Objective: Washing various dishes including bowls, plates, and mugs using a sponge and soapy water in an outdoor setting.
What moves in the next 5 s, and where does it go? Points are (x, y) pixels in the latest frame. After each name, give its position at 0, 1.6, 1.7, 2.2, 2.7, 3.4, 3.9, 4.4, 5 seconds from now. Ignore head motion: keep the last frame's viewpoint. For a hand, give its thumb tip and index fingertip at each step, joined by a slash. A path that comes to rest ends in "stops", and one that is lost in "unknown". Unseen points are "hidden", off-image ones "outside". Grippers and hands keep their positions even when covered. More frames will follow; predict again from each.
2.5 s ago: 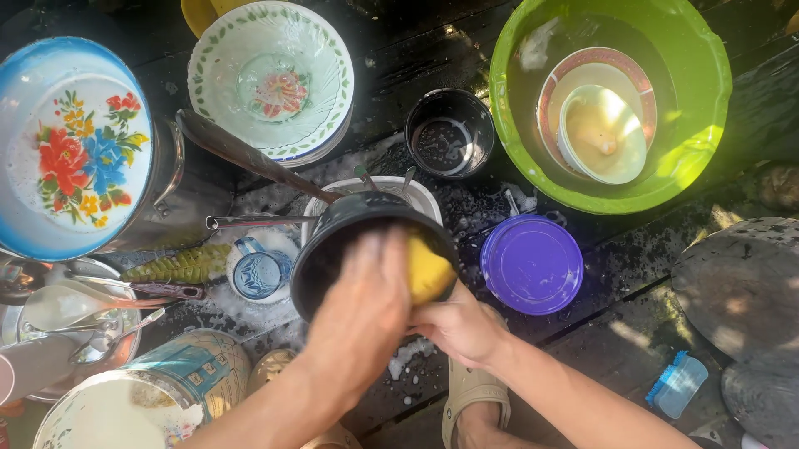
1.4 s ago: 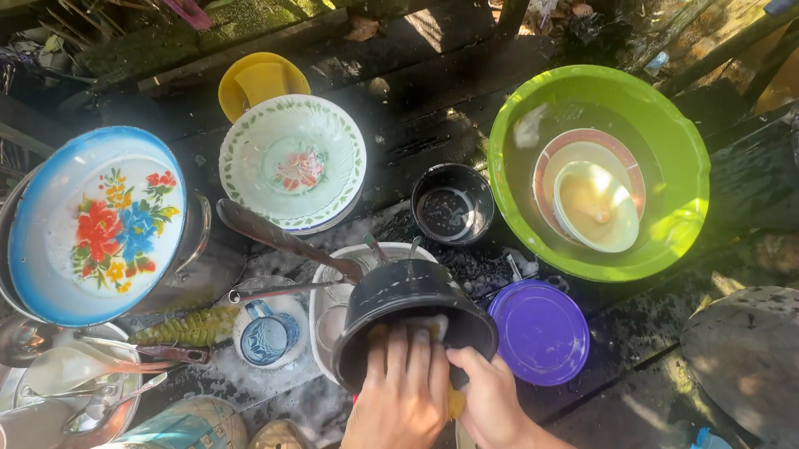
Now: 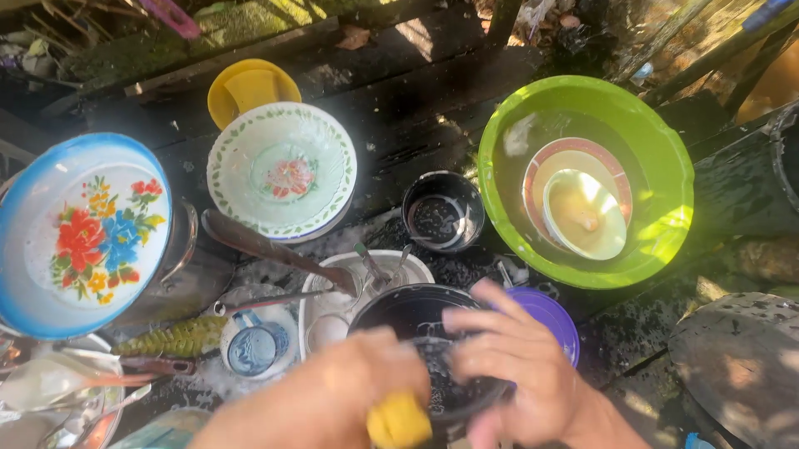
black plastic tub: (424, 352) (408, 313) (416, 302) (419, 331) (451, 232) (420, 217) stops
yellow sponge: (398, 420) hidden (413, 387) (368, 291) (400, 350) (409, 379) (401, 362) (427, 369) (448, 360)
right hand: (474, 425)/(457, 354) (433, 359)/(438, 348) (425, 342)/(435, 335) (430, 396)/(456, 388) (441, 288)/(441, 273) (444, 269)/(429, 258) (456, 268)/(459, 249) (570, 256)/(563, 242) (571, 244)/(566, 230)

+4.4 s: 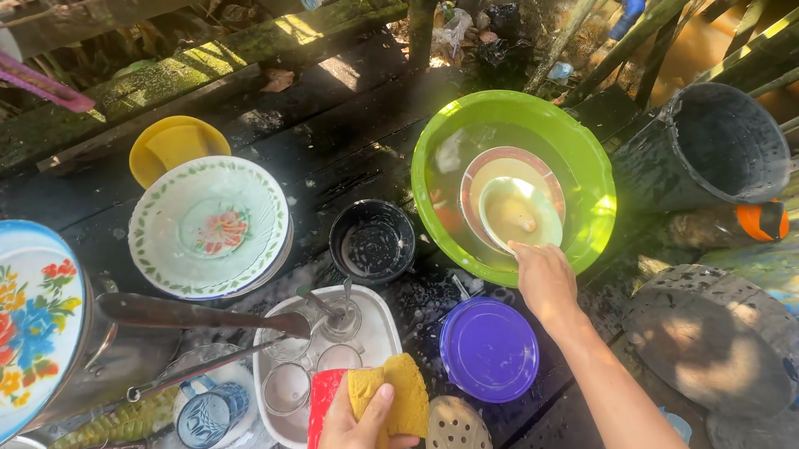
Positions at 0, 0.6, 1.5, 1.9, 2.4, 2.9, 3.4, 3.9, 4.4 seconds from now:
yellow sponge: (391, 395) (410, 383) (401, 392) (398, 390) (379, 401) (378, 410) (372, 419) (321, 431) outside
pale green bowl: (521, 217) (527, 213) (560, 201) (538, 197) (495, 195) (444, 207) (490, 211) (441, 308) outside
left hand: (386, 381)/(383, 365) (409, 365)/(407, 354) (396, 374)/(394, 362) (394, 374)/(391, 362) (396, 391)/(382, 369) (395, 401)/(380, 378) (382, 404)/(370, 380) (340, 428)/(331, 402) outside
right hand: (519, 258)/(512, 244) (518, 245)/(512, 232) (587, 219)/(584, 209) (567, 217)/(564, 202) (534, 215)/(530, 195) (467, 233)/(470, 222) (531, 191)/(523, 179) (500, 262)/(501, 248) (367, 438)/(371, 396)

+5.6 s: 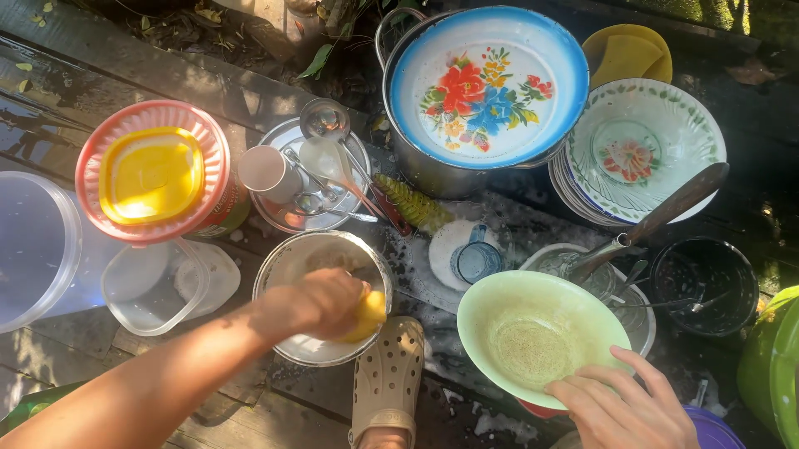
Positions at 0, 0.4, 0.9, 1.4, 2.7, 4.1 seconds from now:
yellow sponge: (363, 316) (372, 315) (406, 308) (586, 363) outside (753, 414)
pale green bowl: (543, 339) (538, 336) (563, 365) (590, 380) (767, 378) (736, 406)
left hand: (360, 309)/(349, 298) (359, 322)/(371, 301) (409, 339)/(409, 297) (553, 366)/(578, 344) outside (755, 437)/(791, 415)
right hand: (572, 402)/(559, 384) (567, 408)/(555, 386) (593, 440)/(585, 420) outside/(607, 437) outside outside

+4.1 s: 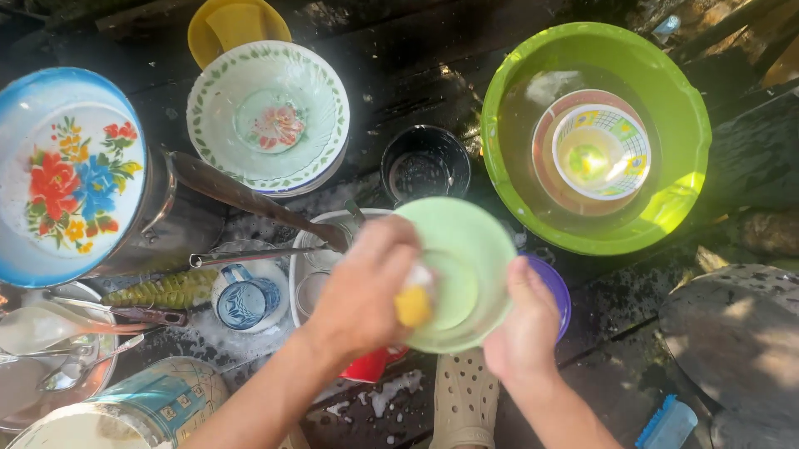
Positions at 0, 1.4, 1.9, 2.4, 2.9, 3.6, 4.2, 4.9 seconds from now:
yellow sponge: (413, 301) (484, 341) (465, 375) (399, 235) (421, 241) (463, 252) (504, 308) (477, 247)
pale green bowl: (447, 274) (424, 268) (424, 289) (440, 277) (436, 278) (414, 288) (422, 276) (443, 277)
left hand: (430, 313)/(429, 280) (475, 327)/(482, 297) (462, 356)/(473, 332) (440, 235)/(400, 213) (445, 331)/(413, 326) (491, 259)/(480, 249) (494, 323)/(501, 272) (480, 257)/(474, 227)
right hand: (519, 260)/(491, 247) (511, 262)/(484, 247) (501, 273)/(478, 267) (504, 279)/(474, 280) (522, 264)/(487, 247) (491, 261)/(467, 249) (502, 273)/(479, 255) (510, 278)/(483, 255)

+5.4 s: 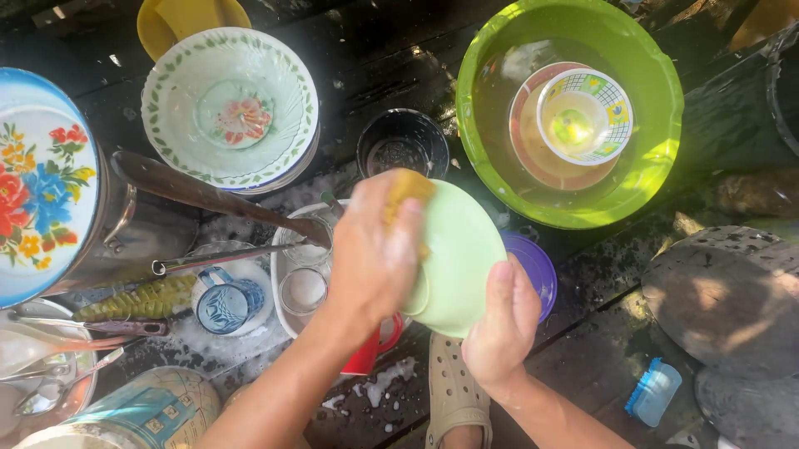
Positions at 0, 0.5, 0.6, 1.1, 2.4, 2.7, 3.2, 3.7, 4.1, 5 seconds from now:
yellow sponge: (407, 200) (408, 294) (394, 282) (403, 294) (432, 308) (435, 308) (433, 309) (428, 308) (427, 309) (392, 321)
pale green bowl: (443, 258) (414, 209) (398, 197) (418, 137) (404, 153) stops
white bowl with yellow-green checked pattern: (584, 117) (584, 117) (584, 117) (584, 117) (602, 106) (576, 84) (508, 115) (546, 135) (603, 111) (562, 94)
left hand: (411, 204)/(409, 186) (386, 231)/(431, 238) (372, 229)/(417, 241) (386, 259)/(419, 275) (431, 280)/(434, 277) (435, 280)/(436, 280) (434, 282)/(436, 279) (430, 283)/(429, 278) (430, 280)/(428, 277) (390, 292)/(377, 277)
right hand: (507, 266)/(471, 249) (436, 275)/(437, 265) (446, 256)/(438, 247) (435, 186)/(419, 176) (602, 141)/(610, 144) (579, 123)/(597, 121) (515, 145)/(527, 134) (569, 165)/(567, 161) (592, 160)/(581, 141) (555, 149)/(546, 143)

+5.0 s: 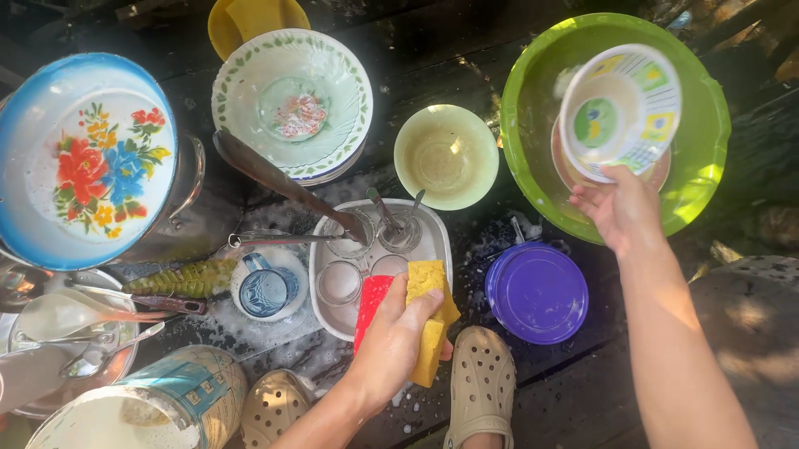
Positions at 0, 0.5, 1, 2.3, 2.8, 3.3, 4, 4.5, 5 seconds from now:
yellow sponge: (432, 319) (434, 316) (441, 315) (443, 315) (440, 316) (441, 317) (433, 313) (386, 299) outside
white bowl with yellow-green checked pattern: (621, 114) (575, 135) (564, 146) (595, 177) (605, 143) (578, 133) (625, 145) (511, 224) (258, 334)
left hand: (436, 290)/(418, 275) (439, 288)/(426, 276) (448, 289)/(445, 275) (450, 290)/(446, 280) (448, 287)/(428, 269) (449, 291)/(427, 274) (439, 286)/(413, 268) (392, 294)/(391, 256) outside
right hand: (600, 168)/(590, 161) (567, 170)/(573, 174) (556, 182)/(556, 187) (591, 211)/(609, 228) (600, 210)/(583, 159) (559, 184)/(545, 161) (679, 127)/(651, 122) (560, 235)/(551, 201) (392, 304)/(381, 267)

